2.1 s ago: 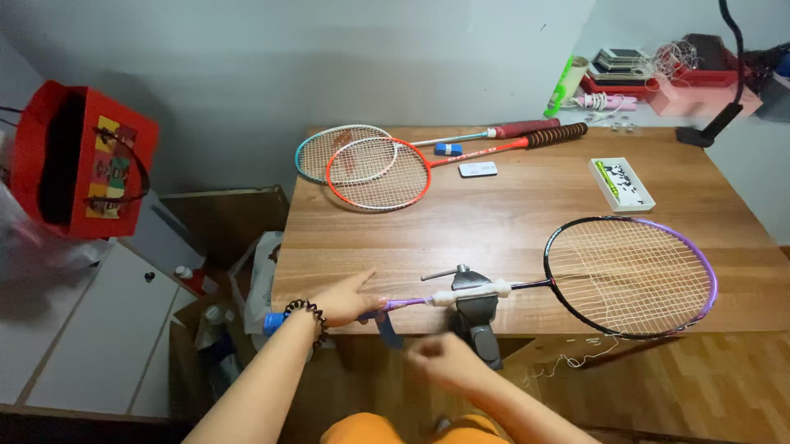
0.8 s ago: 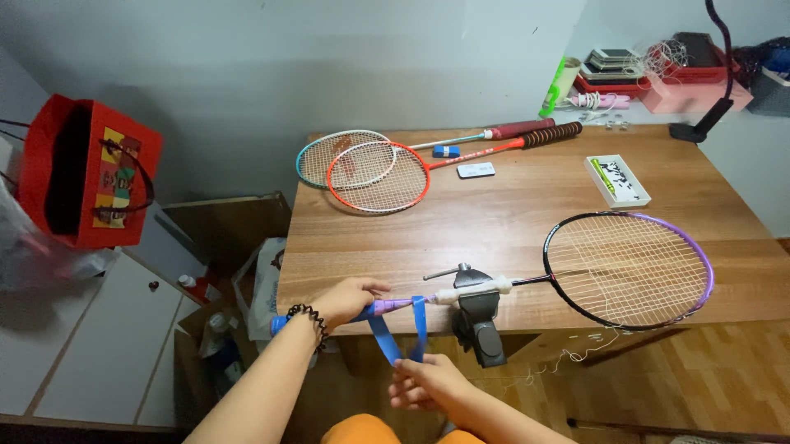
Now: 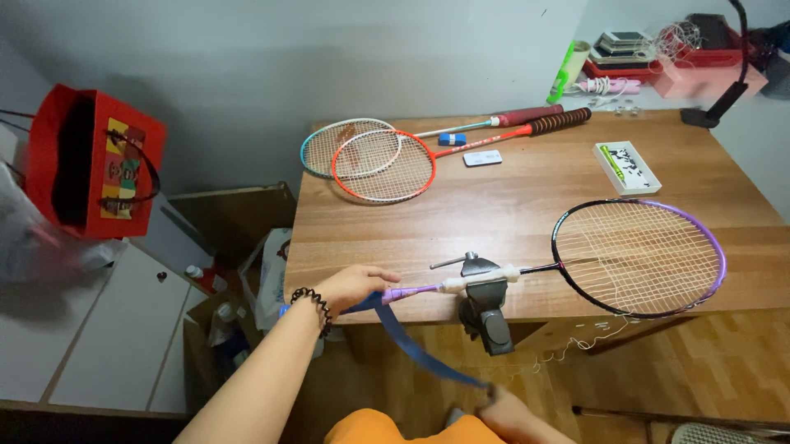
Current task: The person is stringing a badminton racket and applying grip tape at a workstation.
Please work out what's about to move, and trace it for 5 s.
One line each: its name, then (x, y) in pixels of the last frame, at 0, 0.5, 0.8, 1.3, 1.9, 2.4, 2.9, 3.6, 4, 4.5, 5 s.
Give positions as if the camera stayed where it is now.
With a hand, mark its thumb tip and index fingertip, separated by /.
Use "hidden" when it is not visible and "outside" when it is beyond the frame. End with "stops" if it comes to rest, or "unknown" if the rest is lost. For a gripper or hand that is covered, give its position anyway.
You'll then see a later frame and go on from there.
long blue grip tape strip: (413, 352) (387, 314) (390, 323) (384, 325) (368, 266) (414, 339) (383, 323) (374, 290) (372, 290) (373, 285) (390, 312)
left hand: (384, 289)/(397, 285) (387, 289)/(376, 293) (384, 286)/(388, 294) (382, 287)/(388, 279) (381, 275)/(367, 237) (372, 279)/(371, 258) (369, 275)/(371, 271) (370, 280)/(374, 266) (376, 274)/(379, 264) (371, 270)/(377, 264) (366, 275)/(371, 277)
right hand: (478, 409)/(483, 396) (391, 308)/(400, 317) (443, 405)/(451, 406) (470, 423)/(479, 420) (377, 283)/(373, 290) (432, 365)/(433, 361) (422, 356)/(429, 363) (374, 298)/(383, 288) (391, 290)/(383, 287) (371, 293)/(367, 301) (394, 340)/(388, 335)

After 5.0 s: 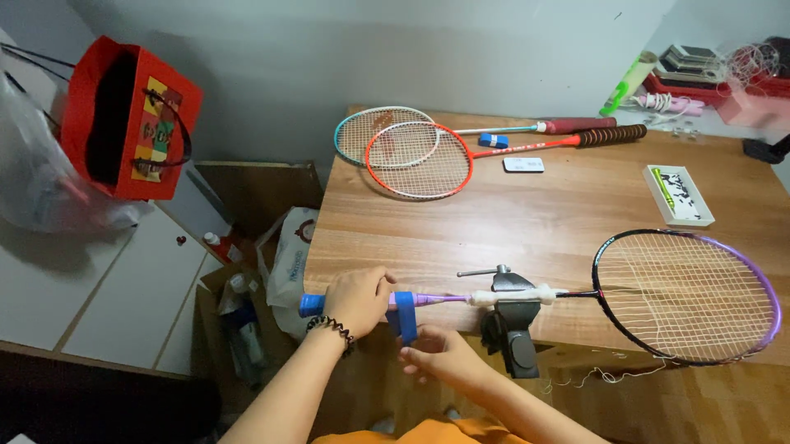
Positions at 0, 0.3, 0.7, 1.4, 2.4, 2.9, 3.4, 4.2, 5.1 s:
long blue grip tape strip: (405, 321) (406, 333) (427, 366) (383, 303) (412, 330) (448, 386) (411, 370) (375, 304) (408, 328)
left hand: (385, 280)/(390, 281) (384, 279)/(389, 281) (385, 281)/(387, 284) (390, 285)/(386, 278) (388, 285)/(388, 275) (387, 278)/(382, 283) (385, 280)/(376, 290) (384, 277)/(381, 270) (377, 278)/(378, 275)
right hand: (406, 351)/(400, 344) (411, 370)/(407, 361) (448, 403)/(445, 402) (396, 308)/(403, 290) (410, 358)/(410, 355) (477, 419)/(486, 412) (483, 412)/(477, 400) (387, 306)/(384, 295) (407, 355)/(406, 349)

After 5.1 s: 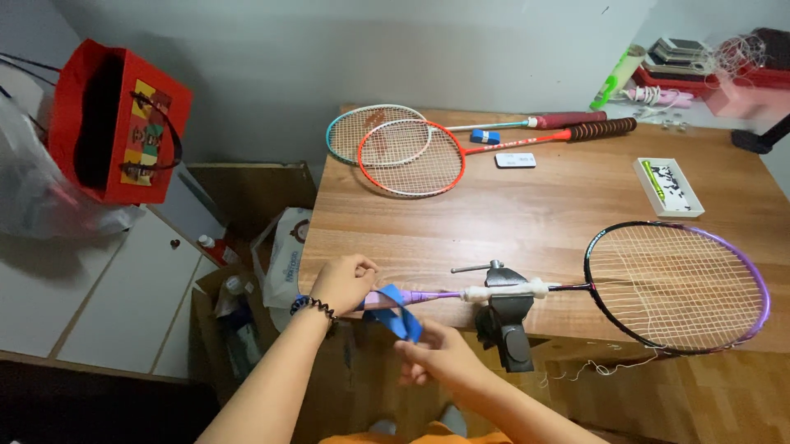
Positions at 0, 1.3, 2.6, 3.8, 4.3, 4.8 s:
long blue grip tape strip: (401, 321) hidden (413, 355) (366, 338) (362, 323) (347, 295)
left hand: (371, 272)/(372, 269) (371, 300)/(375, 290) (363, 273)/(374, 264) (371, 290)/(367, 279) (356, 285)/(365, 283) (356, 271)/(366, 266)

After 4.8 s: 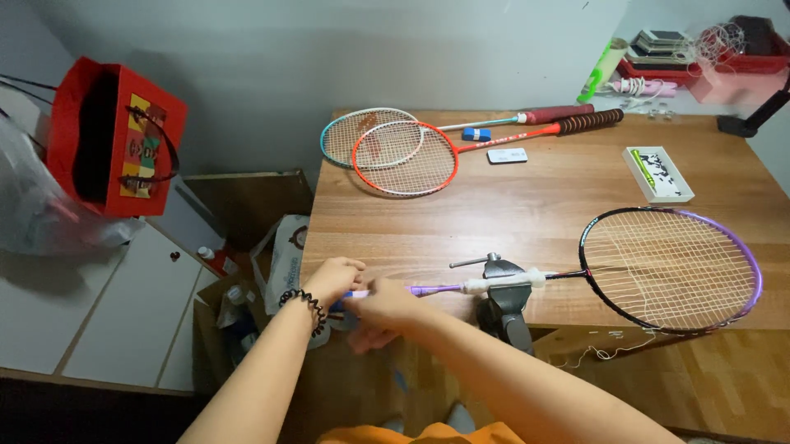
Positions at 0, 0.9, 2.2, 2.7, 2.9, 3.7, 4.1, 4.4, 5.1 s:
long blue grip tape strip: (348, 298) (350, 303) hidden (357, 328) (347, 285) (400, 348) (431, 393) (450, 419) (411, 392)
left hand: (356, 276)/(365, 270) (347, 254)/(355, 258) (355, 300)/(348, 305) (356, 300)/(332, 326) (351, 291)/(354, 289) (350, 296)/(354, 299) (349, 295)/(349, 298) (347, 294)/(347, 296) (345, 299)/(341, 307)
right hand: (347, 297)/(354, 311) (340, 314)/(343, 323) unknown

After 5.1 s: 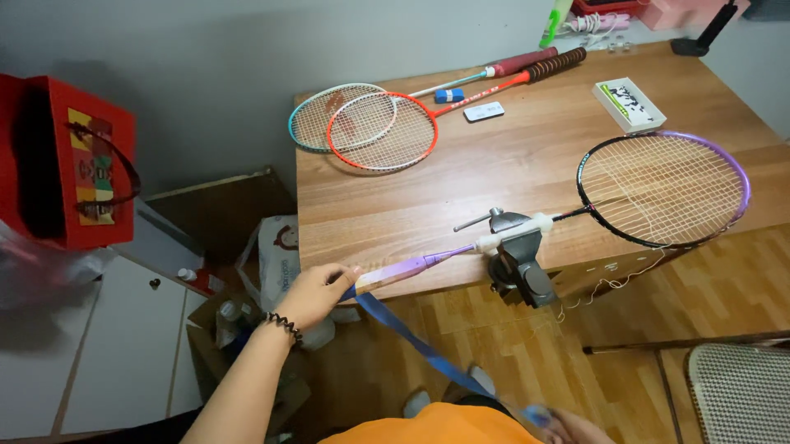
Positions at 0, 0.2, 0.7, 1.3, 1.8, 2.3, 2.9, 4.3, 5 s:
long blue grip tape strip: (432, 355) (407, 325) (353, 285) (376, 275) (443, 299) (451, 287) (414, 291) (338, 290) (347, 278)
left hand: (357, 273)/(353, 284) (361, 272)/(353, 292) (354, 256)/(357, 248) (391, 239)/(397, 221) (426, 351)/(430, 361) (401, 295)/(419, 312) (403, 340)/(419, 354) (327, 290)/(324, 287) (341, 280)/(363, 265)
right hand: (544, 402)/(537, 412) (473, 349)/(474, 351) (349, 282)/(345, 268) (371, 307)/(364, 309) (459, 244)/(424, 232) (457, 256)/(433, 275) (454, 265)/(430, 257) (453, 307)/(444, 302) (442, 306)/(431, 301)

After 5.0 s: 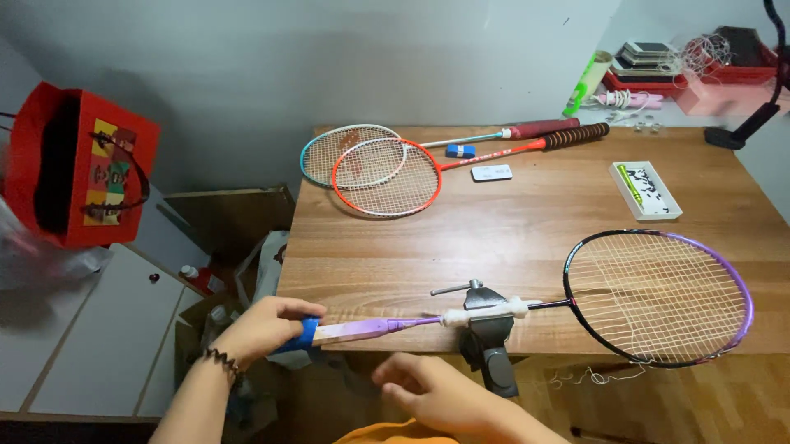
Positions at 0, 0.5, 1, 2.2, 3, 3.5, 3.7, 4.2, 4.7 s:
long blue grip tape strip: (306, 333) (320, 305) (348, 362) (372, 352) (354, 392) (321, 368) (332, 392) (299, 309) (315, 348)
left hand: (299, 335)/(326, 321) (317, 320)/(327, 311) (316, 330)/(357, 335) (357, 360)/(407, 332) (330, 363)/(337, 362) (301, 331)/(297, 322) (309, 322)/(298, 318) (305, 320)/(314, 291) (293, 347)/(309, 323)
right hand: (384, 392)/(377, 381) (353, 285)/(323, 306) (350, 336)/(321, 356) (381, 375)/(365, 395) (360, 413)/(355, 437) (390, 442)/(394, 438) outside outside (328, 300)/(313, 322)

